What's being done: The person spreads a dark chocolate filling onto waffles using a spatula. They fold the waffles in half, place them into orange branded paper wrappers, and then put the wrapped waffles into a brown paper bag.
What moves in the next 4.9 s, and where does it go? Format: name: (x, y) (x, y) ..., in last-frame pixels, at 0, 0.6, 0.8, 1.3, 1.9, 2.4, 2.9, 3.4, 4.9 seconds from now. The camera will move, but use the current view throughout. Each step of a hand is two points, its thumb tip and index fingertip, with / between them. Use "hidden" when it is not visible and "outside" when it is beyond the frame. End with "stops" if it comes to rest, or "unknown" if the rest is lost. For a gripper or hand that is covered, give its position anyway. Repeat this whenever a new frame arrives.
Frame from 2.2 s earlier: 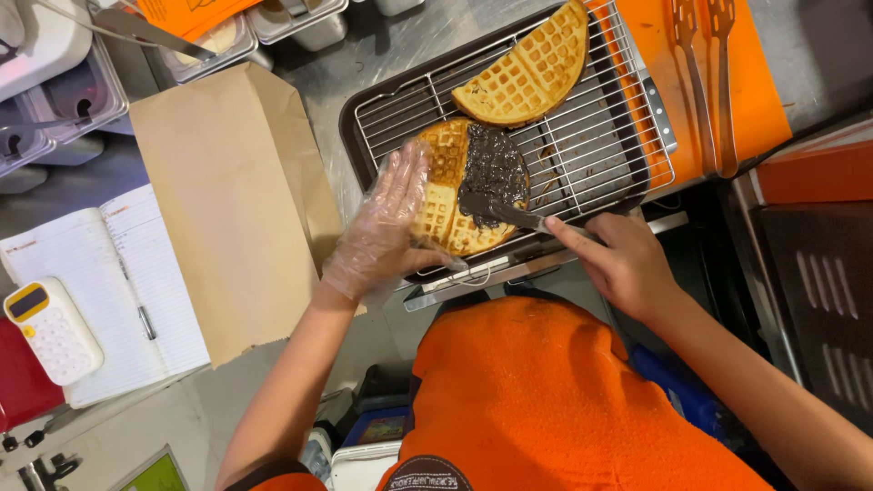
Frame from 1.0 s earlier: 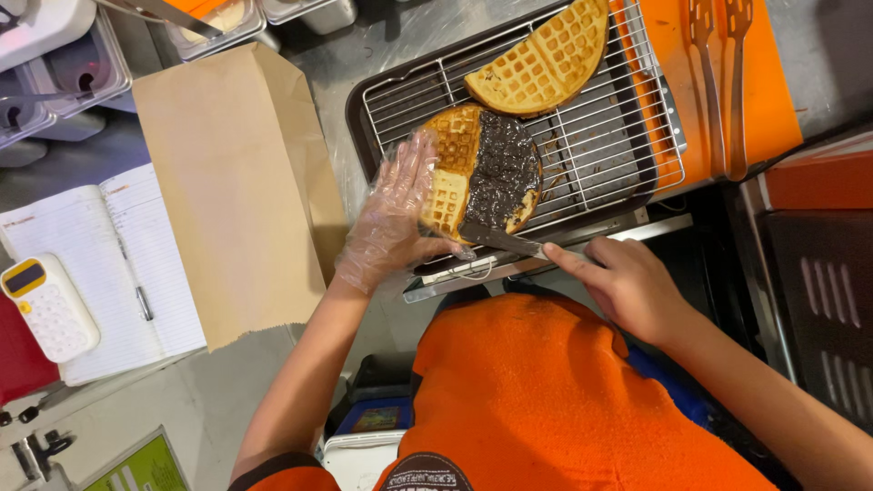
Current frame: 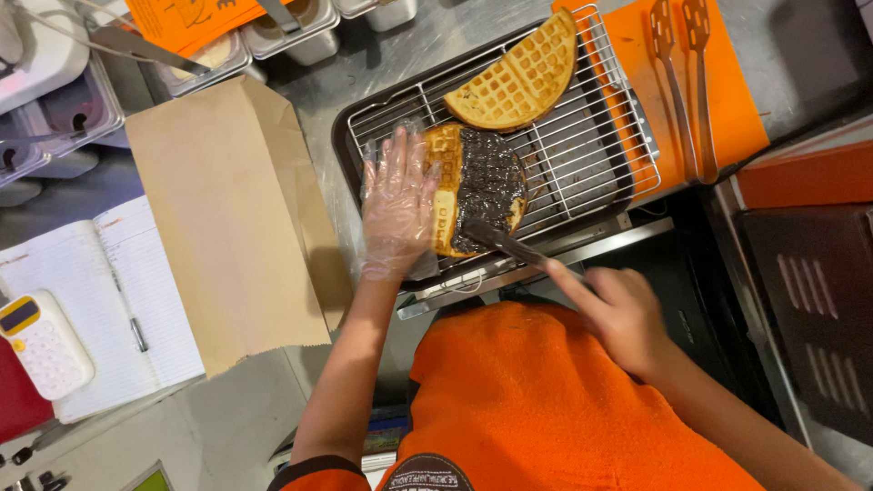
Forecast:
chocolate-spread waffle: (460, 188) (461, 187) (461, 185) (462, 187) (461, 194) (461, 194) (469, 199) (446, 209) (487, 194)
metal spreading spatula: (518, 250) (552, 224) (555, 225) (555, 201) (551, 220) (568, 197) (571, 194) (534, 191) (606, 131)
left hand: (431, 180)/(415, 134) (429, 180)/(414, 136) (429, 179)/(415, 134) (429, 180)/(415, 135) (431, 187)/(423, 140) (407, 195)/(413, 151) (418, 202)/(404, 174) (396, 205)/(388, 169) (503, 238)/(498, 185)
right hand: (583, 295)/(551, 259) (608, 272)/(583, 240) (611, 279)/(588, 247) (607, 255)/(587, 221) (610, 269)/(587, 237) (627, 241)/(600, 213) (617, 230)/(610, 210) (555, 191)/(547, 191) (664, 179)/(654, 176)

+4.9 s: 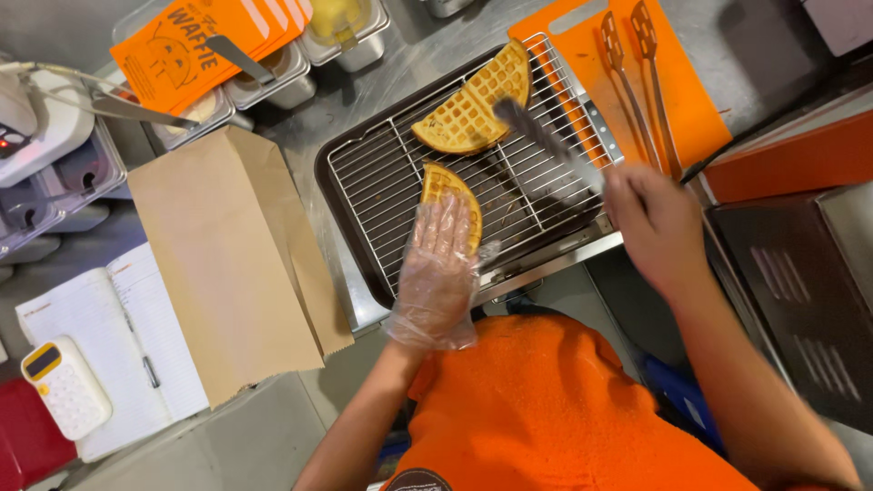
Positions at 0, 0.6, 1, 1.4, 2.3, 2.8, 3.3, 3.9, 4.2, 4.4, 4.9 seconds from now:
chocolate-spread waffle: (452, 211) (428, 229) (514, 258) stops
left hand: (473, 252)/(462, 203) (405, 257)/(419, 232) (405, 253)/(398, 214) (484, 222)/(538, 210) (636, 324)/(651, 325) (665, 348)/(679, 345) (745, 387)/(746, 383) outside/(731, 472) (652, 412)/(645, 368) (625, 368)/(612, 331) (603, 379)/(606, 358)
right hand: (610, 181)/(603, 179) outside outside (606, 250)/(604, 232) outside outside outside (677, 398)/(672, 390) (641, 340)/(631, 351) (644, 338)/(649, 334) (605, 351)/(596, 327)

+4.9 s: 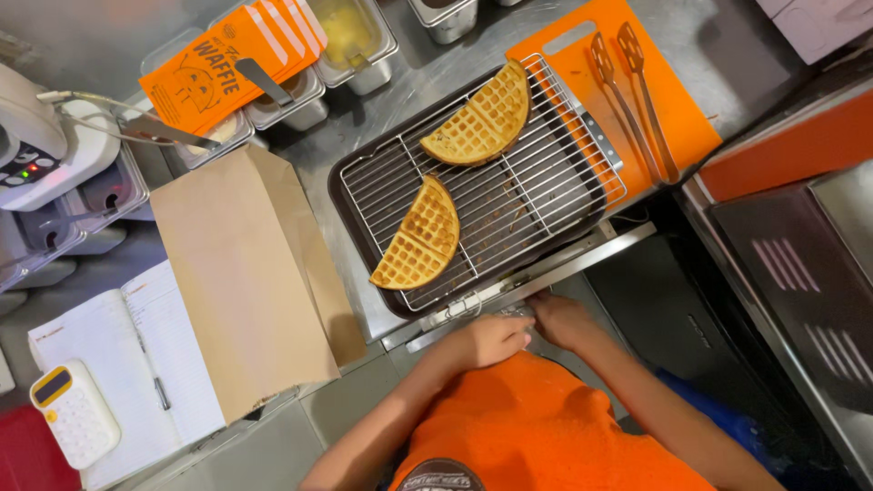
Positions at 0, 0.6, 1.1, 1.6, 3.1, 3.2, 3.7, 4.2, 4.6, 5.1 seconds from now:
chocolate-spread waffle: (420, 237) (420, 237) (420, 237) (420, 237) (420, 237) (420, 237) (420, 237) (388, 232) (428, 220) (458, 206)
metal slotted tongs: (637, 106) (596, 64) (617, 61) (570, 119) (532, 303) (517, 306) (489, 222) (456, 227) (487, 241) (511, 262)
orange paper waffle wrapper: hidden hidden (165, 96) (53, 59) (398, 270) (384, 272) (216, 320) (214, 326) (290, 257) (397, 227)
left hand: (523, 340)/(529, 323) (111, 64)/(112, 59) (184, 79)/(143, 53) (11, 27)/outside (413, 346)/(266, 224) (381, 320)/(276, 229) (174, 340)/(123, 320) (162, 356)/(118, 337) (228, 290)/(202, 242) (358, 239)/(369, 218)
right hand: (536, 322)/(527, 301) (625, 106)/(639, 85) (623, 103)/(633, 95) (595, 160)/(596, 132) (523, 286)/(499, 290) (511, 288)/(489, 293) (526, 218)/(518, 215) (488, 224)/(482, 228) (524, 245)/(516, 253) (523, 269)/(515, 270)

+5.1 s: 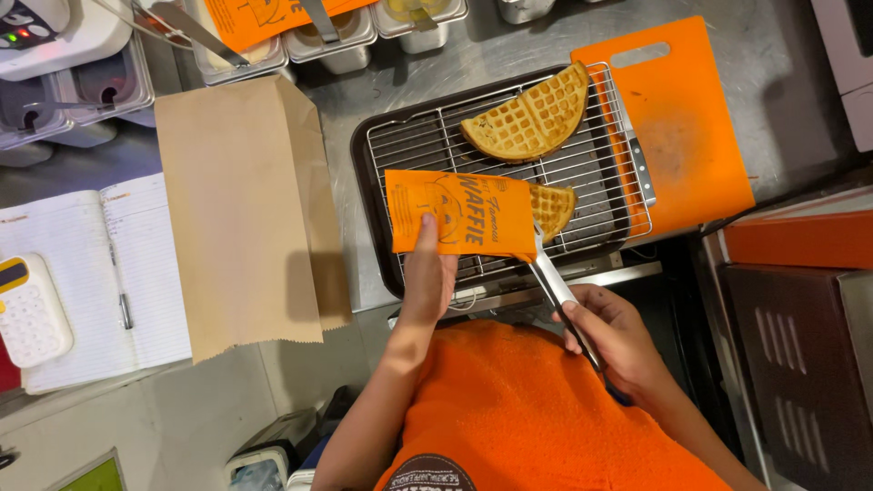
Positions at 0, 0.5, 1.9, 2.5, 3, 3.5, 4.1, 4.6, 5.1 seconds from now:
chocolate-spread waffle: (525, 214) (494, 233) (505, 272) (473, 265) (458, 234) (450, 219) (438, 205) stops
folded golden waffle: (532, 117) (532, 117) (532, 117) (532, 117) (532, 117) (532, 117) (532, 117) (532, 117) (535, 156)
metal slotted tongs: (559, 292) (535, 301) (552, 304) (525, 305) (633, 235) (642, 214) (625, 179) (617, 175) (585, 236)
orange paper waffle wrapper: (460, 214) (414, 221) (441, 249) (447, 267) (432, 239) (423, 231) (410, 222) stops
left hand: (418, 213)/(432, 192) (417, 222)/(407, 200) (446, 222)/(444, 218) (445, 259)/(453, 217) (432, 203)/(430, 166) (400, 193)/(394, 169) (347, 87)/(348, 66) (343, 96)/(346, 87) (309, 138)/(320, 133)
right hand: (571, 304)/(558, 300) (554, 314)/(541, 321) (572, 329)/(572, 307) (534, 321)/(531, 300) (670, 254)/(660, 267) (685, 227)/(680, 240) (664, 193)/(653, 202) (656, 194)/(650, 196) (606, 264)/(598, 261)

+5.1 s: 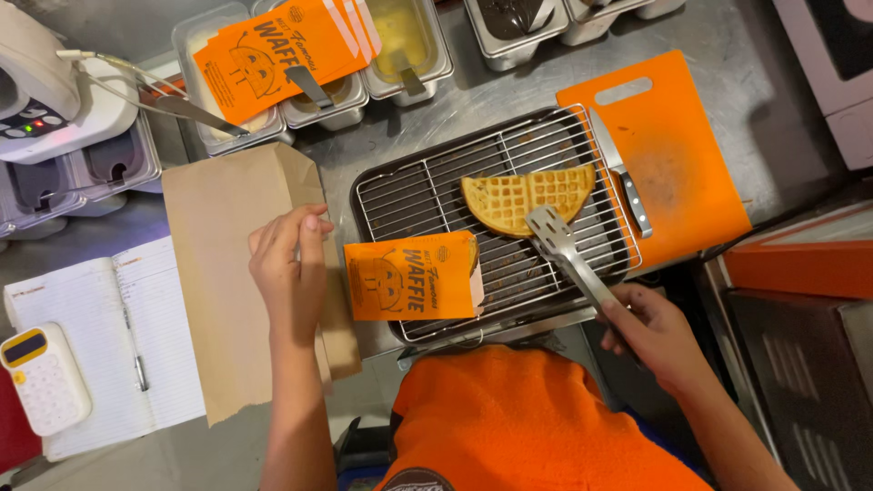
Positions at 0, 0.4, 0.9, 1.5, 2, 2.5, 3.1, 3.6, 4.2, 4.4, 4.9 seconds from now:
folded golden waffle: (528, 200) (507, 179) (498, 204) (560, 213) (561, 221) (566, 226) (564, 246) (565, 256) (528, 275) (533, 271) (531, 251)
metal slotted tongs: (584, 276) (558, 227) (535, 249) (575, 265) (576, 273) (579, 276) (583, 297) (582, 308) (554, 330) (550, 327) (575, 314)
orange paper waffle wrapper: (269, 63) (269, 63) (269, 63) (278, 48) (256, 42) (310, 138) (382, 266) (388, 270) (384, 248) (386, 239) (394, 233)
left hand: (313, 214)/(323, 207) (343, 211)/(353, 205) (300, 166)/(313, 170) (296, 43)/(266, 7) (289, 48)/outside unknown
right hand: (606, 303)/(599, 298) (580, 248)/(574, 244) (555, 262)/(547, 257) (596, 299)/(598, 283) (602, 310)/(603, 289) (605, 316)/(608, 294) (612, 329)/(611, 308) (612, 338)/(610, 317) (582, 354)/(581, 334) (578, 353)/(576, 334) (598, 337)/(587, 323)

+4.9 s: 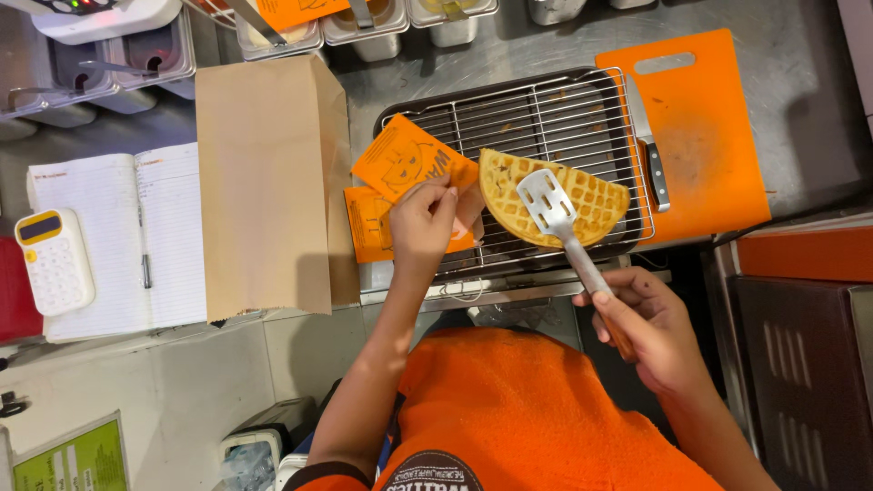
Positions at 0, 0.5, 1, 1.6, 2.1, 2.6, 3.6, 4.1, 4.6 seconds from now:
chocolate-spread waffle: (454, 185) (454, 185) (454, 185) (454, 185) (454, 185) hidden hidden (403, 260) (235, 479)
folded golden waffle: (551, 200) (522, 221) (518, 207) (497, 225) (490, 222) (455, 195) (448, 182) (413, 220) (268, 417)
metal slotted tongs: (584, 267) (545, 276) (537, 279) (572, 251) (579, 220) (621, 178) (567, 156) stops
orange paper waffle wrapper: (382, 225) (382, 225) (382, 225) (382, 225) (382, 225) (382, 225) (354, 295) (304, 390) outside
orange paper waffle wrapper: (415, 166) (426, 164) (474, 203) (454, 227) (467, 223) (433, 205) (430, 199) (415, 204) (276, 399)
left hand: (449, 191)/(447, 195) (483, 204)/(476, 204) (527, 222)/(518, 205) (433, 226)/(444, 209) (469, 237)/(476, 181) (418, 222)/(428, 171) (428, 231)/(412, 174) (422, 265)/(390, 200) (294, 443)/(264, 408)
right hand: (602, 297)/(593, 283) (558, 297)/(554, 290) (533, 287)/(533, 274) (590, 273)/(584, 229) (594, 235)/(591, 209) (648, 207)/(648, 170) (450, 255)/(447, 238) (428, 254)/(435, 199) (347, 368)/(325, 345)

